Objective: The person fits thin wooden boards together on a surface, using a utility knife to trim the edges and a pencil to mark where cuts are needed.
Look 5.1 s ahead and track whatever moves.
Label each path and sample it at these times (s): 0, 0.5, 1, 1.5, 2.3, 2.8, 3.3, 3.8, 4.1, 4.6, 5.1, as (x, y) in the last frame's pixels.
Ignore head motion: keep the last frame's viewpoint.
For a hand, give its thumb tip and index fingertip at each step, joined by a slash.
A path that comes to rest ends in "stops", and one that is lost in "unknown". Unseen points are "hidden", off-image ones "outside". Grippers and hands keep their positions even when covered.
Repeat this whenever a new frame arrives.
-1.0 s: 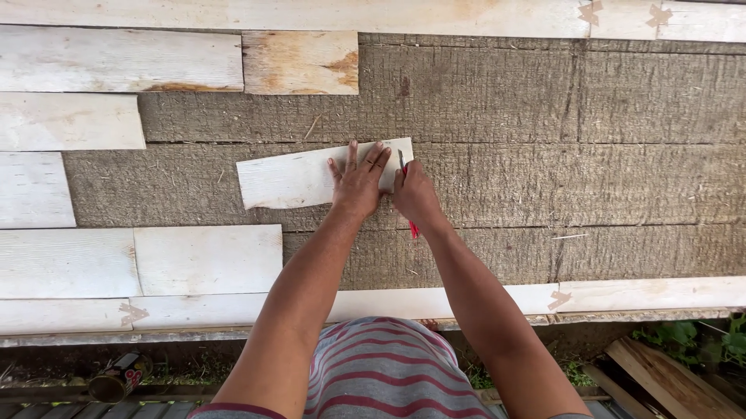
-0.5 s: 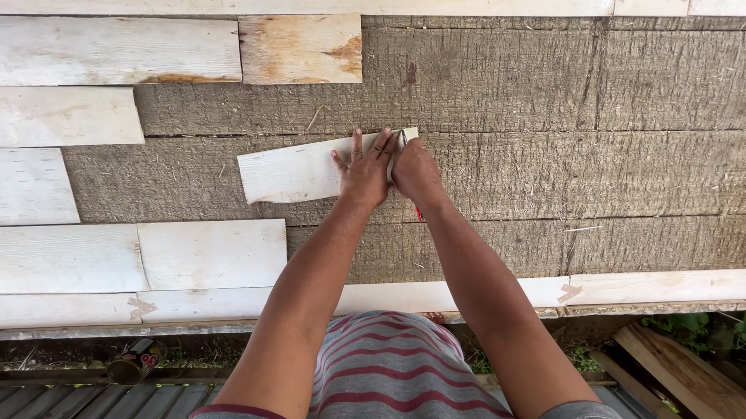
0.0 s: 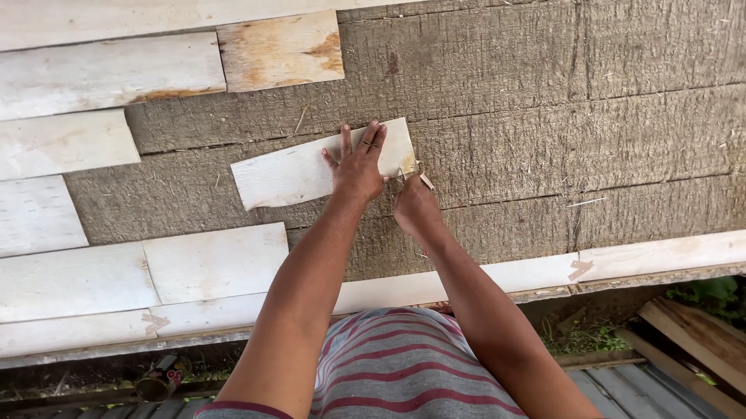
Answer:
red utility knife: (411, 212) (419, 208) (402, 160) (400, 156) (409, 191) (412, 207) (414, 209) (415, 210) (418, 215) (402, 162) (402, 160)
right hand: (397, 199)/(403, 199) (400, 201)/(412, 203) (386, 159)/(399, 163) (390, 153)/(398, 158) (397, 189)/(407, 192) (400, 207)/(410, 202) (403, 214)/(416, 201) (405, 213)/(417, 201) (406, 217)/(417, 209) (386, 162)/(400, 164) (386, 160)/(399, 163)

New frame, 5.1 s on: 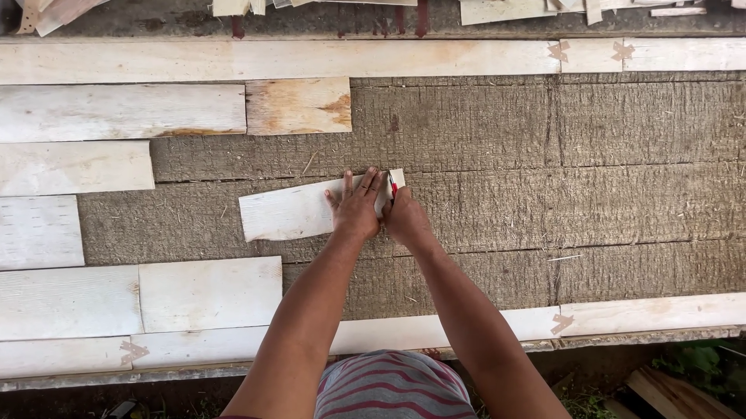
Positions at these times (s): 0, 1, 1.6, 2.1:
red utility knife: (397, 205) (405, 244) (413, 247) (399, 208)
right hand: (383, 204)/(394, 208) (395, 243)/(401, 244) (398, 242)/(407, 244) (386, 202)/(396, 206)

